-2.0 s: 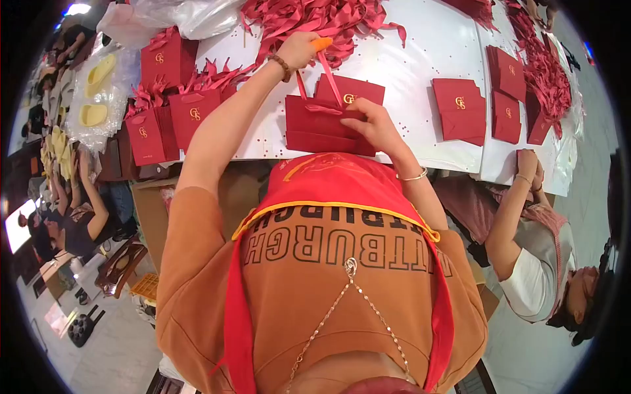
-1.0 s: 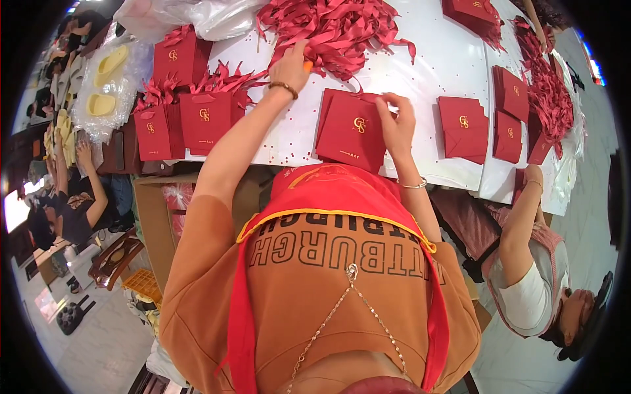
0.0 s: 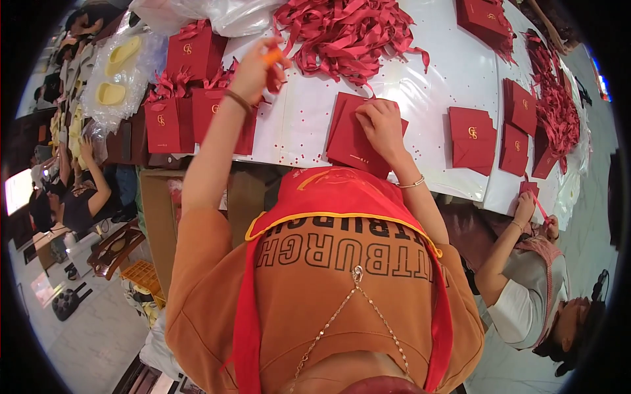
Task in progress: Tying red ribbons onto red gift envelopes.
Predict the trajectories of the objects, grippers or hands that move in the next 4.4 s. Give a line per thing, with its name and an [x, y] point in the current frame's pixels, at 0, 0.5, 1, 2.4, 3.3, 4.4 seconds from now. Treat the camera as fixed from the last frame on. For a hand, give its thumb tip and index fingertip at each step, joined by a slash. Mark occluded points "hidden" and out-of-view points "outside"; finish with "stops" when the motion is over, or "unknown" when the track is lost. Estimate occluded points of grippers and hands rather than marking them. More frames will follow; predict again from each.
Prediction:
red satin ribbon: [286, 49] [285, 86] [293, 87] [310, 122] [317, 107] [333, 121]
left hand: [282, 54]/[285, 44] [328, 109]/[335, 107] [344, 111]/[345, 107] [342, 103]/[335, 104] [303, 72]/[290, 76] [348, 95]/[352, 95]
right hand: [360, 117]/[360, 110] [363, 117]/[365, 104] [358, 119]/[360, 104] [353, 120]/[359, 109] [361, 117]/[368, 107] [377, 125]/[383, 114]

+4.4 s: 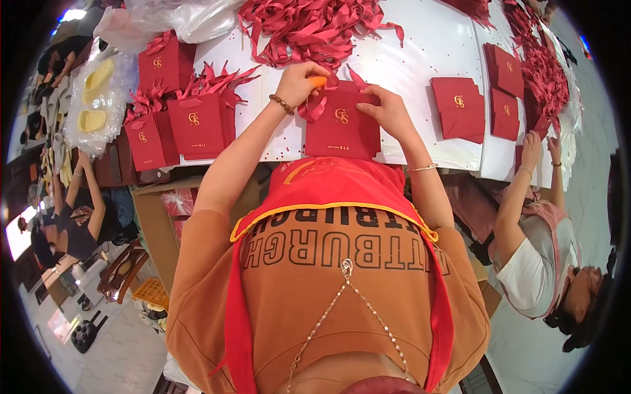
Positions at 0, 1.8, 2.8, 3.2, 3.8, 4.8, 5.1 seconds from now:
red gift bag with gold logo: [342, 124] [324, 129] [320, 133] [317, 131] [318, 132] [304, 111] [187, 115]
red satin ribbon: [314, 108] [289, 102] [321, 137] [309, 132] [310, 132] [323, 78] [188, 81]
left hand: [324, 81]/[329, 80] [343, 99]/[334, 90] [332, 104]/[328, 104] [302, 60]/[296, 63] [340, 92]/[336, 94] [295, 94]/[283, 70] [175, 102]/[163, 86]
right hand: [358, 107]/[363, 94] [349, 111]/[348, 99] [340, 118]/[339, 107] [339, 120]/[340, 110] [341, 113]/[343, 101] [337, 89]/[340, 74] [334, 92]/[336, 77]

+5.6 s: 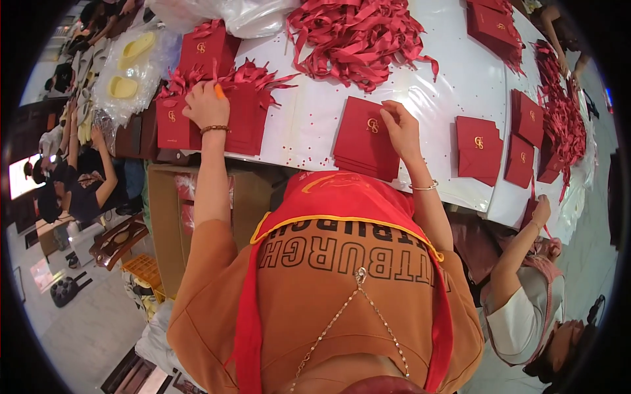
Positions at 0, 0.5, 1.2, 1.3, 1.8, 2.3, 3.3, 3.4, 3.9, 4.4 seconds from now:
red satin ribbon: hidden hidden [286, 121] [290, 119] [273, 79] [297, 109] [377, 69] [451, 89] hidden hidden
left hand: [216, 89]/[212, 83] [350, 54]/[348, 46] [334, 125]/[329, 118] [337, 116]/[332, 111] [244, 34]/[253, 18] [258, 42]/[274, 28] [235, 26]/[245, 9] [247, 37]/[258, 24] [280, 62]/[290, 55] [320, 81]/[324, 77]
right hand: [383, 111]/[383, 103] [370, 123]/[370, 114] [378, 115]/[378, 108] [378, 114]/[378, 107] [365, 116]/[364, 108] [292, 103]/[292, 96] [386, 78]/[378, 76] [467, 93]/[459, 86] [542, 137]/[552, 133] [381, 99]/[380, 88]

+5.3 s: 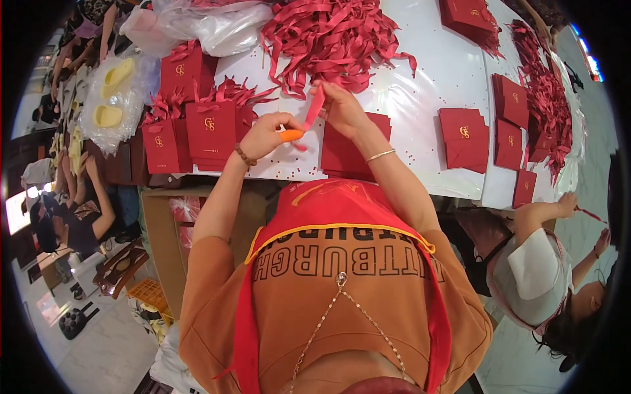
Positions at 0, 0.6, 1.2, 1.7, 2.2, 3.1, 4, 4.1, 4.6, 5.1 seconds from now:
red satin ribbon: [313, 112] [313, 98] [300, 122] [264, 126] [266, 124] [269, 123] [271, 121] [270, 122] [271, 122] [305, 140]
left hand: [297, 130]/[301, 127] [277, 118]/[285, 115] [288, 74]/[298, 72] [321, 121]/[324, 117] [330, 129]/[329, 126] [330, 129]/[329, 127] [332, 130]/[332, 127] [333, 128]/[333, 126] [335, 131]/[329, 123] [325, 131]/[324, 132]
right hand: [327, 83]/[315, 84] [368, 67]/[365, 67] [334, 98]/[329, 97] [349, 131]/[352, 115] [343, 132]/[342, 121] [345, 132]/[341, 120] [343, 132]/[340, 123] [342, 132]/[339, 123] [342, 134]/[340, 125] [334, 143]/[335, 135]

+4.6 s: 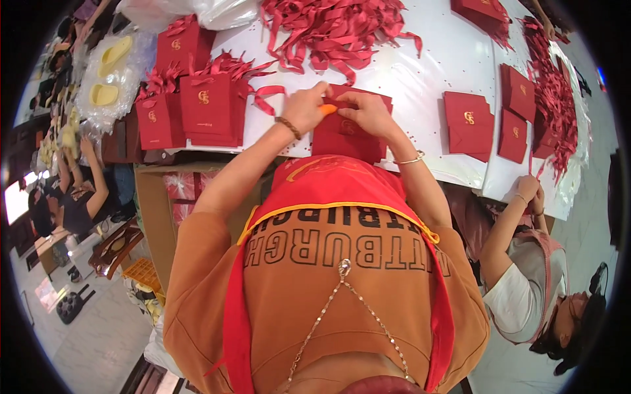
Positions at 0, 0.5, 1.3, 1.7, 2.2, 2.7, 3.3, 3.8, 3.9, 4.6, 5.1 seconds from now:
red gift bag with gold logo: [346, 131] [349, 132] [344, 131] [346, 131] [344, 131] [339, 129] [340, 131] [337, 130] [337, 130] [329, 124] [328, 125]
red satin ribbon: [265, 97] [300, 116] [311, 116] [288, 108] [276, 86] [288, 114] [328, 92] [299, 117] [297, 117] [296, 102] [296, 103]
left hand: [332, 107]/[326, 99] [321, 106]/[320, 108] [310, 131]/[318, 89] [245, 117]/[249, 100] [217, 79]/[232, 61] [277, 74]/[291, 71] [322, 98]/[327, 87] [342, 107]/[339, 104] [343, 110]/[340, 106] [337, 111]/[339, 106] [335, 101]/[336, 97]
right hand: [340, 111]/[338, 101] [331, 119]/[332, 111] [339, 110]/[337, 98] [341, 107]/[339, 97] [340, 108]/[339, 97] [331, 107]/[330, 96] [360, 115]/[363, 107] [356, 108]/[356, 99] [355, 109]/[355, 100] [348, 108]/[347, 98] [346, 109]/[345, 97]

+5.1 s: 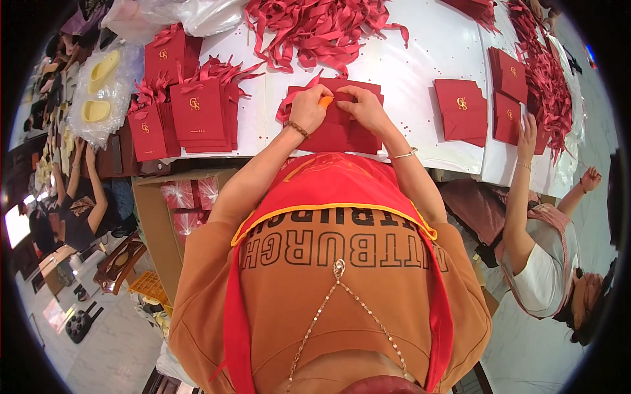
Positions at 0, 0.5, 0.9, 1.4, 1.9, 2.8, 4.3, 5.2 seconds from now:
red gift bag with gold logo: [321, 121] [316, 121] [316, 124] [310, 129] [308, 129] [306, 131] [355, 123] [352, 117]
red satin ribbon: [289, 102] [293, 100] [284, 108] [288, 117] [291, 119] [314, 82] [366, 89] [368, 74]
red satin ribbon: hidden hidden hidden hidden hidden hidden [319, 67] [290, 103]
left hand: [327, 97]/[328, 93] [330, 102]/[331, 94] [327, 103]/[328, 94] [317, 103]/[316, 105] [321, 100]/[320, 101] [304, 43]/[306, 46] [310, 79]/[308, 73] [278, 100]/[278, 92]
right hand: [339, 104]/[337, 93] [341, 109]/[341, 99] [339, 110]/[338, 99] [330, 113]/[327, 103] [331, 112]/[328, 102] [326, 126]/[325, 111] [372, 91]/[368, 81] [366, 80]/[370, 75]

